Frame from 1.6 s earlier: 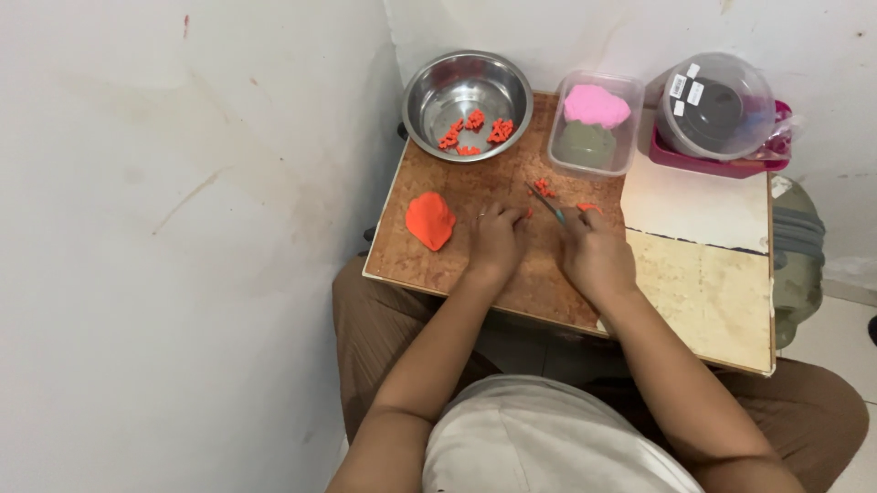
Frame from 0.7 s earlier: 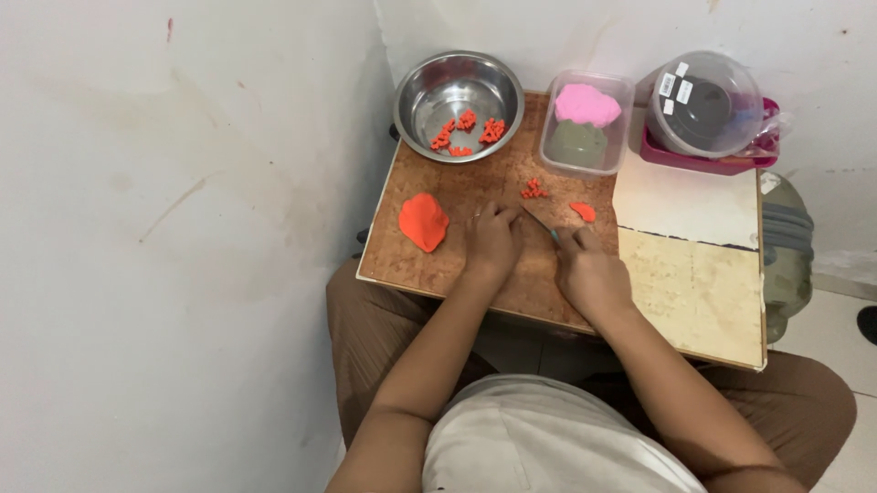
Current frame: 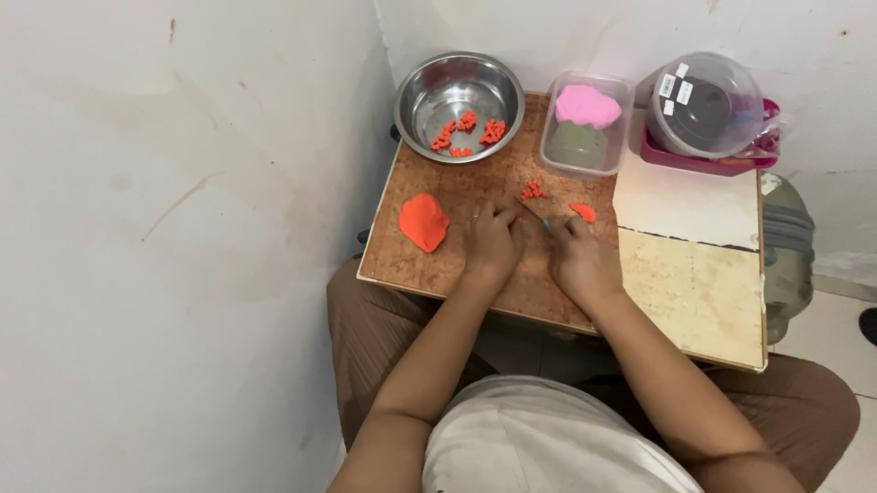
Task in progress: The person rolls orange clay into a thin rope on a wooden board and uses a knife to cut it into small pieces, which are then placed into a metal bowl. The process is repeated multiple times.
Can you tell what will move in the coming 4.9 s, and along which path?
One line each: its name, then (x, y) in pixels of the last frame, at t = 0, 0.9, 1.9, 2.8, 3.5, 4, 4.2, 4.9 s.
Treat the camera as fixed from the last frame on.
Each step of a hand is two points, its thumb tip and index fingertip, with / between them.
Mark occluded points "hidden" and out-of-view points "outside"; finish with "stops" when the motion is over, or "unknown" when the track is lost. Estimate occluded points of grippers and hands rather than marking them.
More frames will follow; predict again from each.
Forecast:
right hand: (555, 242)/(551, 221) (562, 254)/(560, 233) (552, 237)/(547, 206) (563, 260)/(559, 237) (554, 254)/(550, 227) (560, 259)/(556, 235) (547, 243)/(543, 215) (540, 240)/(540, 216)

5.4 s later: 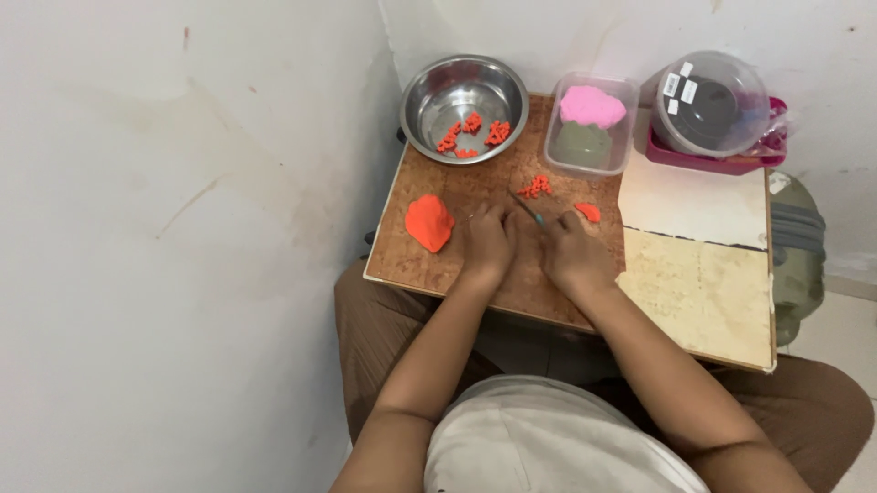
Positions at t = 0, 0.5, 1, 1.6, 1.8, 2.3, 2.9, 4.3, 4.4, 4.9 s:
knife with light blue handle: (541, 220) (569, 204) (546, 203) (620, 203) (664, 225) (659, 223) (664, 228) stops
orange clay piece / rope: (588, 211) (588, 211) (588, 211) (588, 211) (588, 211) (548, 219) hidden hidden (567, 227) (563, 226)
cluster of orange clay bits: (537, 185) (534, 189) (515, 172) (474, 128) stops
left hand: (514, 211)/(510, 209) (518, 208)/(515, 172) (519, 182)/(510, 160) (525, 194)/(523, 177) (567, 210)/(579, 187) (539, 224)/(544, 214) (467, 194)/(467, 187) (456, 201)/(462, 183) (457, 200)/(462, 178) (456, 190)/(449, 169)
right hand: (545, 242)/(545, 221) (568, 218)/(576, 206) (548, 215)/(552, 195) (620, 214)/(627, 196) (664, 234)/(667, 219) (656, 234)/(663, 212) (498, 215)/(495, 179) (493, 214)/(496, 172) (503, 236)/(502, 188) (501, 230)/(502, 187)

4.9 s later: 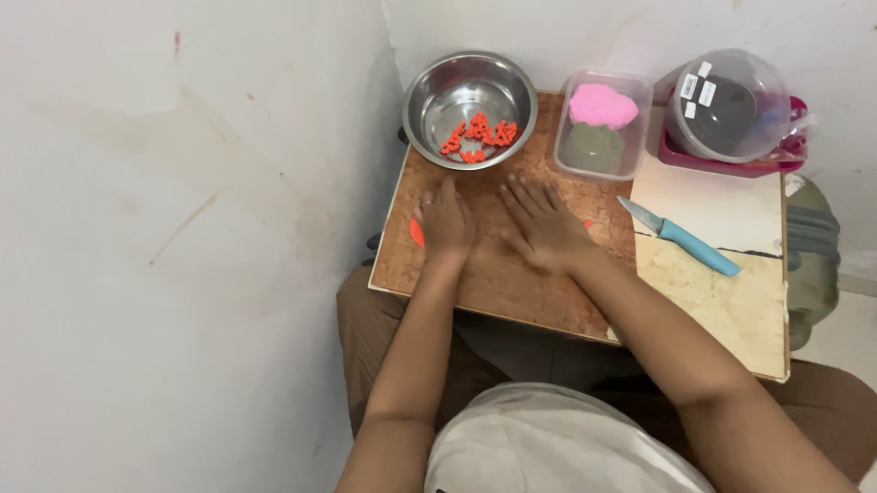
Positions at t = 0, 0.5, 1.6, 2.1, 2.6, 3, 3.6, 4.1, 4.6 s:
orange clay piece / rope: (570, 230) (552, 254) (559, 270) (582, 274) (565, 243) (579, 272) (575, 263) (563, 245) (551, 248)
left hand: (459, 192)/(452, 170) (460, 202)/(441, 178) (465, 188)/(460, 172) (465, 206)/(441, 202) (451, 212)/(449, 197) (450, 190)/(441, 191) (450, 204)/(447, 188) (466, 191)/(444, 190) (534, 265)/(529, 238)
right hand: (506, 234)/(506, 189) (526, 229)/(517, 185) (536, 260)/(533, 214) (544, 278)/(538, 231) (513, 196)/(513, 164) (505, 265)/(510, 221) (499, 241)/(503, 200) (488, 193)/(499, 158) (614, 240)/(594, 218)

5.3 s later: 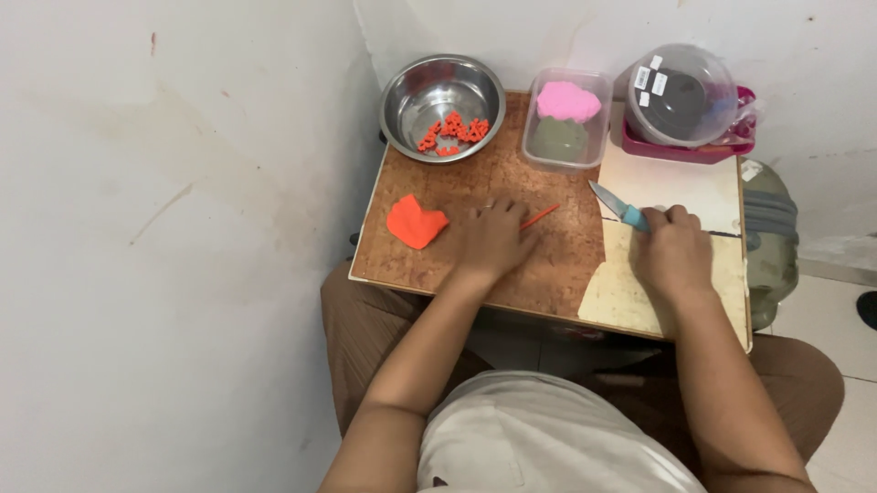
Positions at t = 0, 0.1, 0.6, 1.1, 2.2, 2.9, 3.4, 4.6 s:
knife with light blue handle: (636, 218) (627, 221) (576, 221) (578, 223) (560, 212) (565, 210) (558, 206) (556, 205)
left hand: (535, 235)/(524, 218) (541, 226)/(534, 215) (537, 209)/(534, 204) (537, 210)/(536, 202) (531, 215)/(531, 208) (524, 213)/(528, 205) (522, 217)/(524, 207) (518, 218)/(520, 211)
right hand: (638, 231)/(644, 211) (628, 231)/(632, 217) (580, 241)/(579, 215) (585, 242)/(578, 218) (567, 232)/(562, 205) (574, 225)/(565, 200) (570, 227)/(558, 199) (565, 223)/(555, 198)

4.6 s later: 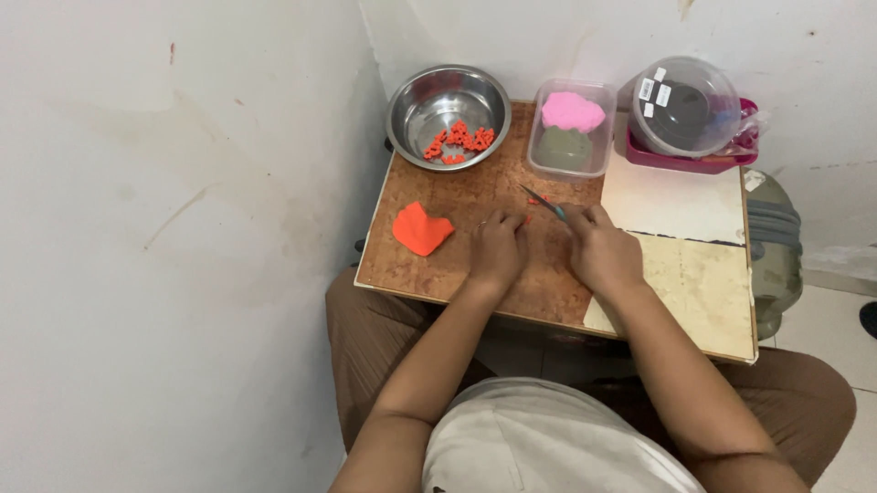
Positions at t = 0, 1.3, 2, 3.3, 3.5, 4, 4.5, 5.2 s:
knife with light blue handle: (562, 214) (560, 226) (559, 233) (546, 225) (553, 219) (549, 218) (546, 225) (543, 224)
right hand: (571, 232)/(561, 207) (568, 248)/(563, 221) (569, 254)/(561, 228) (552, 243)/(548, 216) (560, 241)/(554, 213) (555, 242)/(551, 212) (554, 241)/(549, 218) (552, 244)/(546, 218)

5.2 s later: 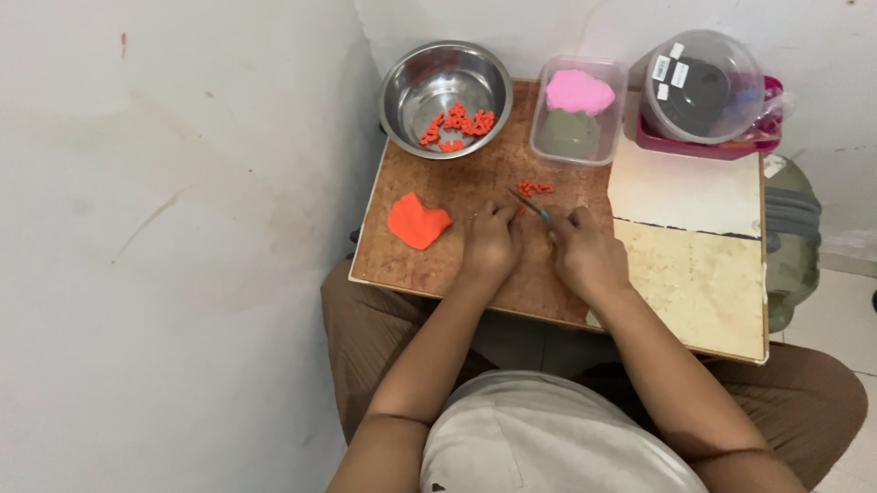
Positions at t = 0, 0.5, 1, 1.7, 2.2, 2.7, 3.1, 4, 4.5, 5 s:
knife with light blue handle: (545, 215) (546, 215) (546, 224) (545, 215) (539, 217) (538, 230) (593, 212) (531, 163) (558, 188) (566, 194)
cluster of orange clay bits: (536, 188) (536, 188) (536, 188) (536, 188) (536, 188) (536, 188) (536, 188) (495, 131) (458, 136) (458, 136)
left hand: (518, 219)/(517, 210) (516, 223)/(517, 211) (515, 219)/(514, 212) (513, 219)/(510, 213) (509, 218)/(504, 218) (509, 215)/(504, 216) (502, 204)/(499, 188) (494, 138)/(484, 121) (513, 188)/(517, 175) (458, 118)/(464, 102)
right hand: (554, 237)/(549, 209) (554, 235)/(548, 208) (554, 245)/(548, 216) (553, 238)/(546, 210) (548, 236)/(542, 213) (548, 250)/(544, 226) (597, 224)/(601, 210) (535, 183)/(537, 157) (558, 196)/(562, 175) (568, 207)/(575, 184)

